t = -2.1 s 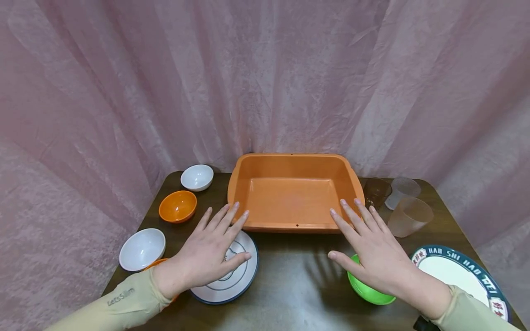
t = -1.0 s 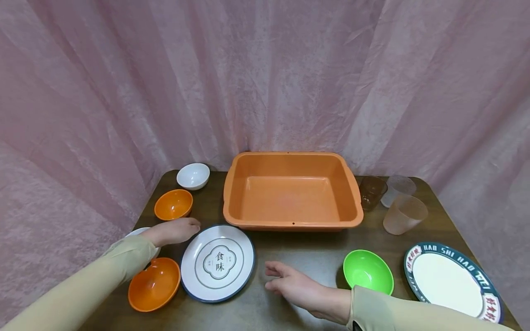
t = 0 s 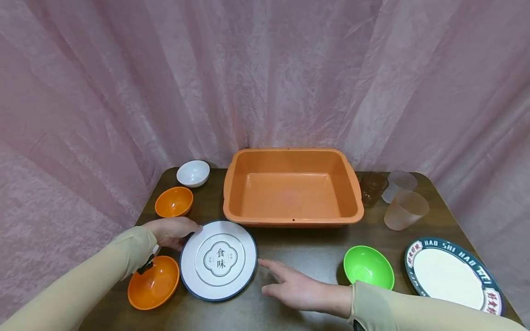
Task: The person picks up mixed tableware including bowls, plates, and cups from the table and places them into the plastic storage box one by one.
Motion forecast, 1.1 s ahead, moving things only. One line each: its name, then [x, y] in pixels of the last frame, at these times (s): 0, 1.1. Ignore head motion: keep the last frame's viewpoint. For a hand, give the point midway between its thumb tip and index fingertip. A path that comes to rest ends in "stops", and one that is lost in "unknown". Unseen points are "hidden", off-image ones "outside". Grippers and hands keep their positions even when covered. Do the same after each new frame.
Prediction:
right hand: [255, 272] [266, 259]

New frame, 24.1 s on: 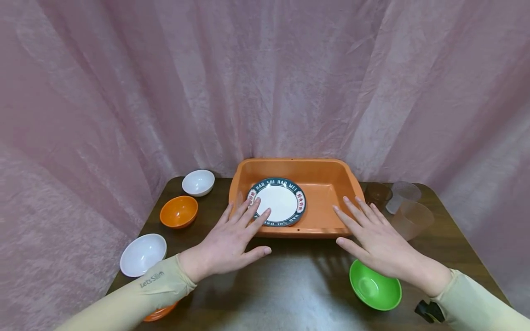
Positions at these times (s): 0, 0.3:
left hand: [268, 229] [278, 238]

